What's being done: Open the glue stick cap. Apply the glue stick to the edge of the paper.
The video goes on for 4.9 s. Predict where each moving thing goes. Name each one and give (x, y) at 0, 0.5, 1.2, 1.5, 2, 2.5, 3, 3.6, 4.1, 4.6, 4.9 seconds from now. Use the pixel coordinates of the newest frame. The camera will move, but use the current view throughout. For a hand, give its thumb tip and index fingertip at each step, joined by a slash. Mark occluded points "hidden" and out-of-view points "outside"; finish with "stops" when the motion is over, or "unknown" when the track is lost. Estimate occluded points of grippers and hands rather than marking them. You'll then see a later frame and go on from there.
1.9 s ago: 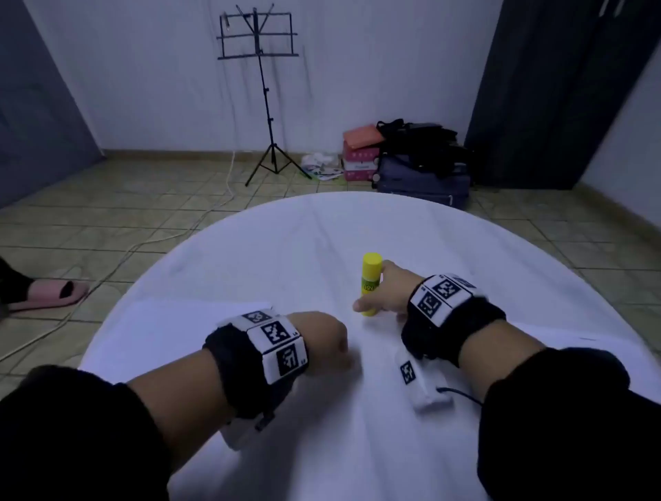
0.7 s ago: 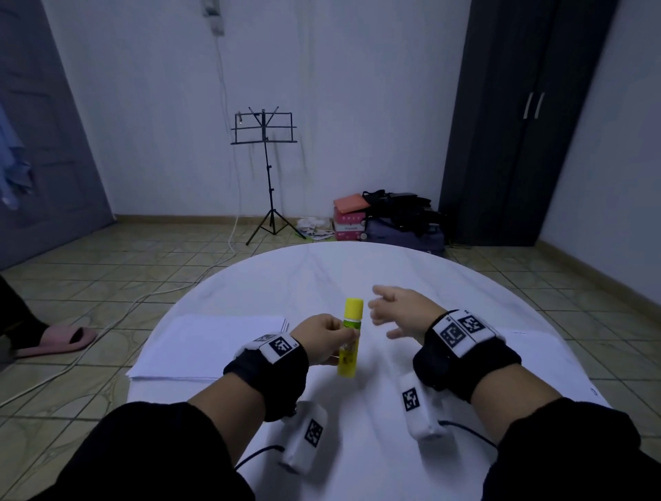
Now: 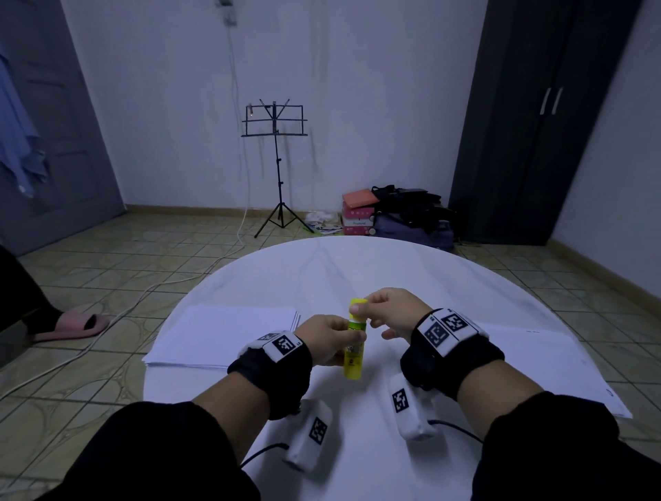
yellow glue stick: (354, 346) (345, 345) (323, 346) (326, 347) (363, 343) (375, 363) (391, 356) (380, 339) (354, 350) (293, 364) (292, 364)
yellow glue stick cap: (358, 307) (345, 304) (311, 303) stops
left hand: (363, 333)/(361, 335) (354, 334)/(351, 337) (330, 337)/(321, 345) (340, 337)/(326, 343) (370, 331)/(362, 336) (385, 352)/(377, 353) (401, 343)/(396, 350) (386, 324)/(385, 335) (362, 347)/(358, 340) (301, 371)/(300, 360) (305, 372)/(297, 371)
right hand: (350, 307)/(357, 307) (341, 301)/(343, 304) (311, 306)/(313, 300) (338, 324)/(336, 312) (368, 376)/(371, 375) (400, 377)/(384, 397) (421, 367)/(403, 385) (410, 350)/(393, 368) (414, 366)/(423, 374) (456, 398)/(475, 383) (463, 394)/(481, 397)

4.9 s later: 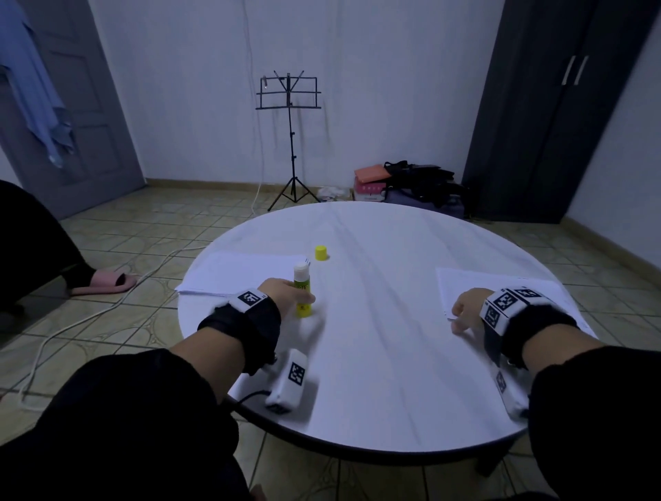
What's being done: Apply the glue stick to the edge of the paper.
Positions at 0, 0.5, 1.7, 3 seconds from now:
white paper sheet: (498, 287) (498, 287) (487, 295) (440, 315)
left hand: (314, 299)/(307, 298) (385, 309)/(372, 307) (459, 264)/(451, 281) (391, 317)/(395, 305)
right hand: (451, 323)/(466, 324) (466, 325)/(470, 313) (477, 295)/(491, 295) (519, 318)/(521, 322)

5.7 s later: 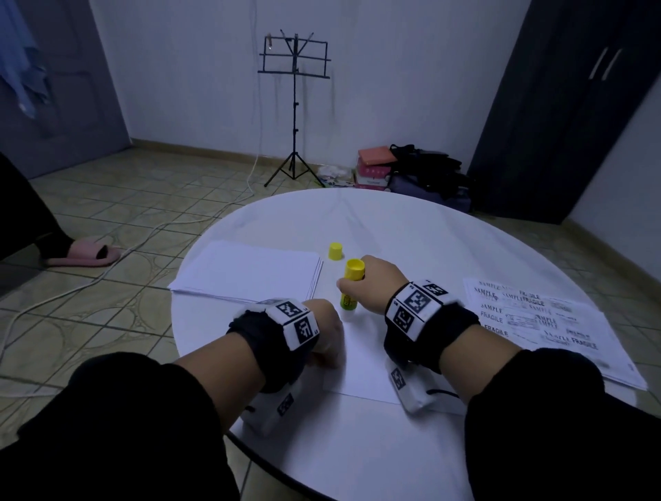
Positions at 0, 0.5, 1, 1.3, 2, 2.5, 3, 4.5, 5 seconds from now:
yellow glue stick: (351, 288) (427, 304) (390, 307) (349, 330) (461, 371) (472, 320) (492, 368) (533, 330) (533, 330)
right hand: (341, 281)/(355, 283) (418, 295)/(434, 298) (380, 301)/(396, 311) (333, 320)/(355, 327) (451, 366)/(463, 365) (463, 311)/(481, 320) (480, 356)/(498, 360) (378, 335)/(397, 344) (285, 279)/(315, 276)

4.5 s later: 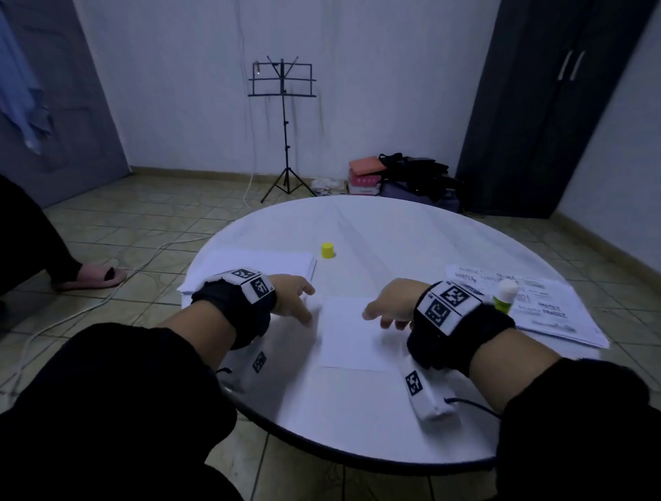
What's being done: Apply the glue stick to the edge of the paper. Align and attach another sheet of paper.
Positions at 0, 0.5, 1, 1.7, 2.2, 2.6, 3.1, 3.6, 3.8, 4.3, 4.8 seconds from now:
white paper sheet: (253, 265) (253, 265) (253, 265) (251, 254) (340, 251) (422, 272) (436, 269) (393, 311) (394, 322) (392, 333) (388, 333)
left hand: (309, 322)/(308, 288) (240, 289)/(224, 275) (236, 293)/(219, 282) (242, 287)/(213, 254) (272, 269)/(275, 254) (340, 285)/(335, 286) (356, 296)/(364, 313) (343, 316)/(342, 284) (343, 334)/(350, 321) (335, 345)/(344, 336) (332, 348)/(339, 337)
right hand: (364, 314)/(381, 319) (281, 275)/(309, 271) (280, 287)/(303, 277) (277, 263)/(288, 264) (360, 263)/(362, 266) (432, 286)/(428, 285) (444, 285)/(444, 290) (446, 338)/(447, 331) (446, 347)/(458, 344) (446, 363)/(467, 353) (447, 365)/(463, 357)

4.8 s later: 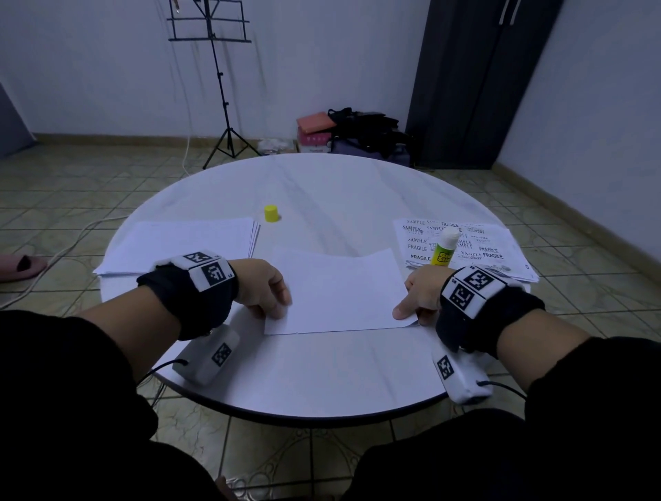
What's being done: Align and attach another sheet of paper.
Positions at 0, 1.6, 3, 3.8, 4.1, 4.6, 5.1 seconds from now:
white paper sheet: (336, 293) (340, 294) (318, 282) stops
left hand: (281, 316)/(287, 304) (281, 316)/(288, 305) (375, 322)/(368, 260) unknown

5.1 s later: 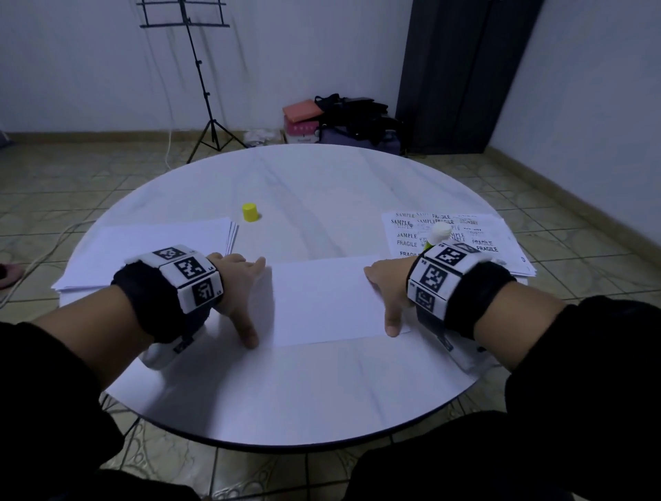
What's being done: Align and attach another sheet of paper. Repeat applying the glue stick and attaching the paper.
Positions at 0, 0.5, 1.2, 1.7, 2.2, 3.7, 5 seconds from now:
white paper sheet: (318, 302) (318, 302) (306, 271) (310, 251) (314, 235) (363, 244) (363, 244)
paper sheet printed with words: (458, 239) (458, 239) (458, 239) (458, 239) (458, 239) (458, 239) (429, 216)
left hand: (258, 349)/(258, 259) (283, 319)/(266, 241) (249, 264)/(263, 244) unknown
right hand: (394, 335)/(383, 297) (392, 336)/(364, 278) (357, 315)/(341, 287) (329, 269)/(333, 260) (336, 280)/(345, 276) (482, 270)/(488, 278) (481, 258)/(486, 252)

